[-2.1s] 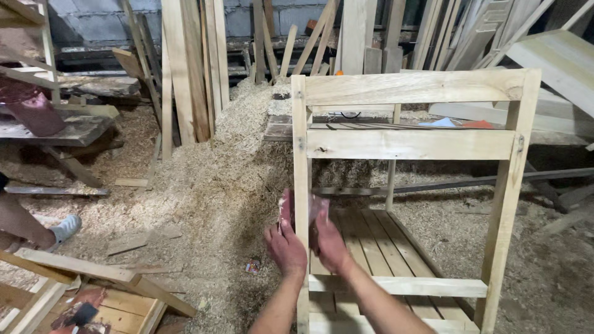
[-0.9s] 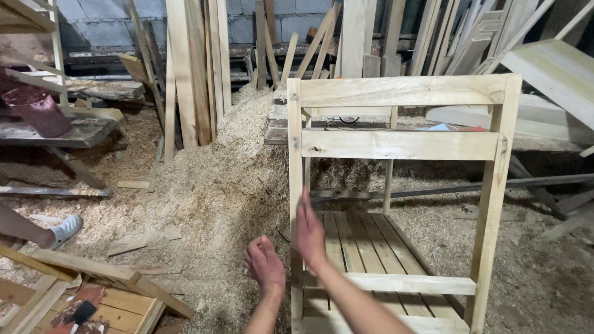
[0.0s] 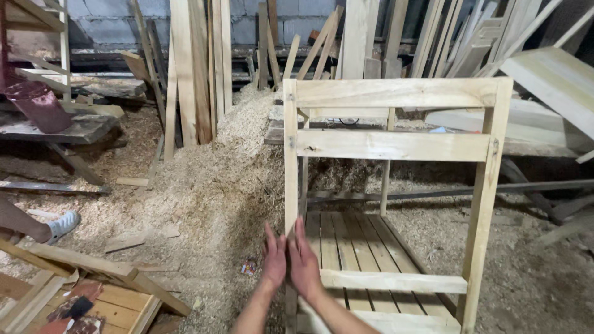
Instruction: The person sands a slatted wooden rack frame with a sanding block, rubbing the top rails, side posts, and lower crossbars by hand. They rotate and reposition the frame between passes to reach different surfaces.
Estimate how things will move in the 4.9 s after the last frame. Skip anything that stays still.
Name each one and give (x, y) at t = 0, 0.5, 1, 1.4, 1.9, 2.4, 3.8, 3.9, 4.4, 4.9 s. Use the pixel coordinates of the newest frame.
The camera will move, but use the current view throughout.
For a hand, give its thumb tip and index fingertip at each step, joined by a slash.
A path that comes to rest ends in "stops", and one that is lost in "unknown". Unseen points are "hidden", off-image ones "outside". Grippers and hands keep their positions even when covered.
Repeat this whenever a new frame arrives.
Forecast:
reddish sandpaper sheet: (298, 238) (294, 239) (285, 225) (278, 248) (283, 239) (257, 224) (254, 194) (252, 199) (253, 209) (259, 222)
left hand: (284, 227)/(264, 211) (282, 230)/(269, 214) (271, 235)/(261, 219) (266, 235)/(257, 218) (262, 233)/(252, 216) (262, 235)/(244, 228) (234, 177)/(266, 176) (234, 185)/(263, 182) (242, 196)/(263, 188) (237, 201)/(264, 216)
right hand: (291, 241)/(301, 216) (286, 241)/(296, 216) (280, 227)/(288, 204) (272, 253)/(282, 229) (277, 237)/(278, 222) (274, 210)/(262, 206) (255, 282)/(256, 258) (258, 282)/(258, 257) (261, 283)/(260, 260) (256, 278)/(259, 257)

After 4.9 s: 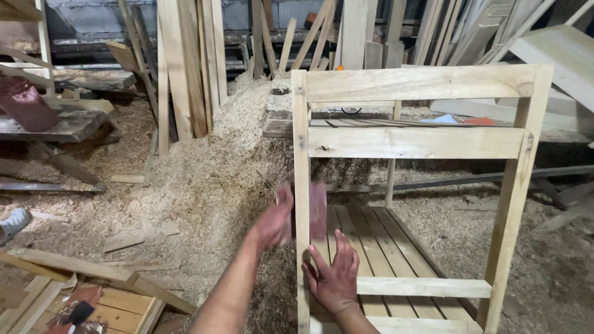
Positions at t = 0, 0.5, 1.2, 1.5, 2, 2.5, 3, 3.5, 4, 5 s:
reddish sandpaper sheet: (304, 211) (300, 239) (302, 214) (295, 253) (308, 247) (302, 262) (301, 263) (302, 262) (303, 270) (300, 280)
left hand: (284, 191)/(305, 205) (291, 214)/(314, 217) (285, 185)/(311, 190) (286, 224)/(310, 226) (297, 237)/(309, 234) (314, 261)/(301, 235) (312, 262)/(298, 237) (312, 258)/(299, 233) (316, 272)/(302, 244) (309, 294)/(319, 260)
right hand: (307, 265)/(311, 244) (308, 280)/(304, 251) (307, 276)/(305, 249) (306, 268)/(316, 246) (315, 266)/(325, 245) (318, 276)/(315, 245) (326, 274)/(315, 247) (326, 273)/(316, 247) (328, 275)/(317, 249) (358, 271)/(360, 264)

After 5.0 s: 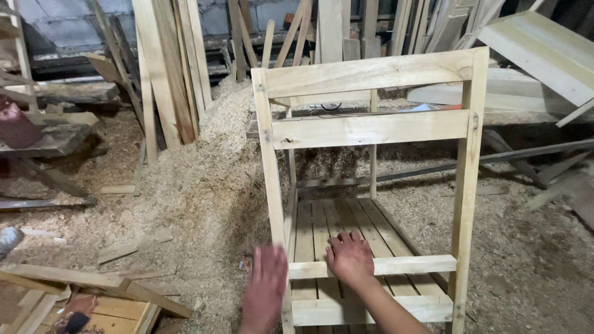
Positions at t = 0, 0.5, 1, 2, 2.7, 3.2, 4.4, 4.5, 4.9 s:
reddish sandpaper sheet: (269, 263) (269, 234) (274, 197) (276, 211) (274, 239) (277, 245) (273, 112) (270, 96) (273, 104)
left hand: (279, 276)/(287, 241) (275, 246)/(281, 217) (294, 204)/(291, 176) (300, 223)/(289, 208) (288, 252)/(289, 234) (293, 245)/(287, 224) (287, 113)/(276, 93) (285, 101)/(275, 83) (285, 106)/(276, 86)
right hand: (329, 250)/(331, 243) (327, 249)/(328, 238) (327, 248)/(329, 241) (327, 246)/(329, 239) (321, 244)/(323, 235) (296, 169)/(297, 134) (304, 137)/(306, 111) stops

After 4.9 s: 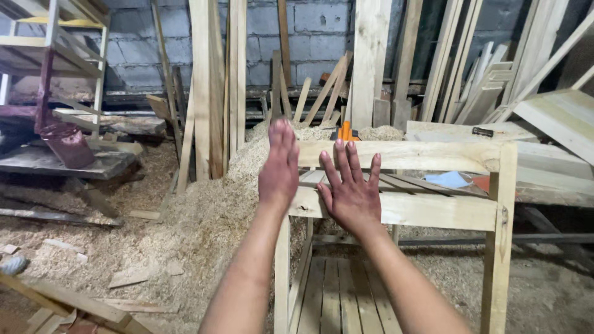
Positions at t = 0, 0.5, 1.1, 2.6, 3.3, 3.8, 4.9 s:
reddish sandpaper sheet: (281, 138) (280, 137) (278, 151) (280, 167) (271, 184) (274, 195) (296, 276)
left hand: (296, 142)/(288, 118) (292, 144)/(284, 126) (294, 162)/(284, 134) (290, 169)/(278, 153) (280, 167)/(293, 177) (276, 183)/(288, 202) (285, 265)/(294, 258)
right hand: (319, 185)/(324, 153) (320, 185)/(324, 152) (319, 186)/(323, 153) (325, 189)/(328, 156) (326, 189)/(329, 156) (328, 192)/(330, 160) (320, 323)/(333, 292)

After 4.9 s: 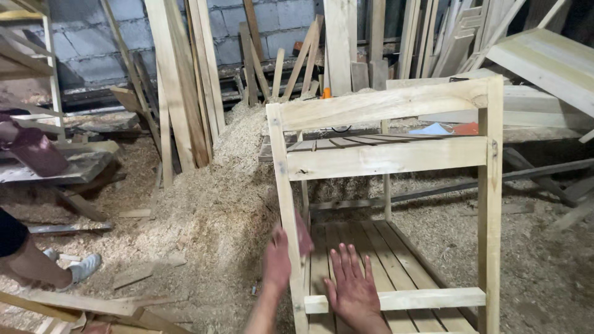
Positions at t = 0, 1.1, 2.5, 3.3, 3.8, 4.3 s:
reddish sandpaper sheet: (294, 238) (293, 303) (290, 259) (280, 231) (262, 243) (286, 197)
left hand: (281, 228)/(290, 220) (321, 311)/(310, 285) (328, 276)/(314, 254) (299, 255)/(298, 238) (274, 267)/(290, 239) (294, 214)/(295, 184)
right hand: (327, 279)/(335, 247) (332, 282)/(336, 252) (361, 284)/(364, 254) (367, 286)/(368, 254) (368, 286)/(369, 254) (368, 284)/(378, 267)

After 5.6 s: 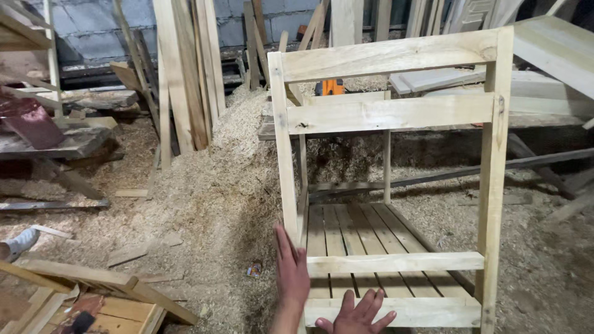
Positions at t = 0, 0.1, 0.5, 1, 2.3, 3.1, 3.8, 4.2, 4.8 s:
reddish sandpaper sheet: (284, 247) (285, 241) (289, 294) (293, 272) (302, 274) (305, 276) (315, 309) (315, 256) (318, 275)
left hand: (301, 246)/(273, 222) (298, 242)/(279, 221) (296, 273)/(300, 281) (295, 260)/(297, 277) (306, 261)/(316, 275) (307, 257)/(321, 265) (319, 288)/(312, 268) (319, 254)/(311, 236) (334, 278)/(324, 256)
right hand: (315, 317)/(353, 291) (318, 322)/(356, 291) (325, 323)/(361, 289) (328, 319)/(366, 283) (335, 313)/(371, 280) (338, 310)/(373, 278) stops

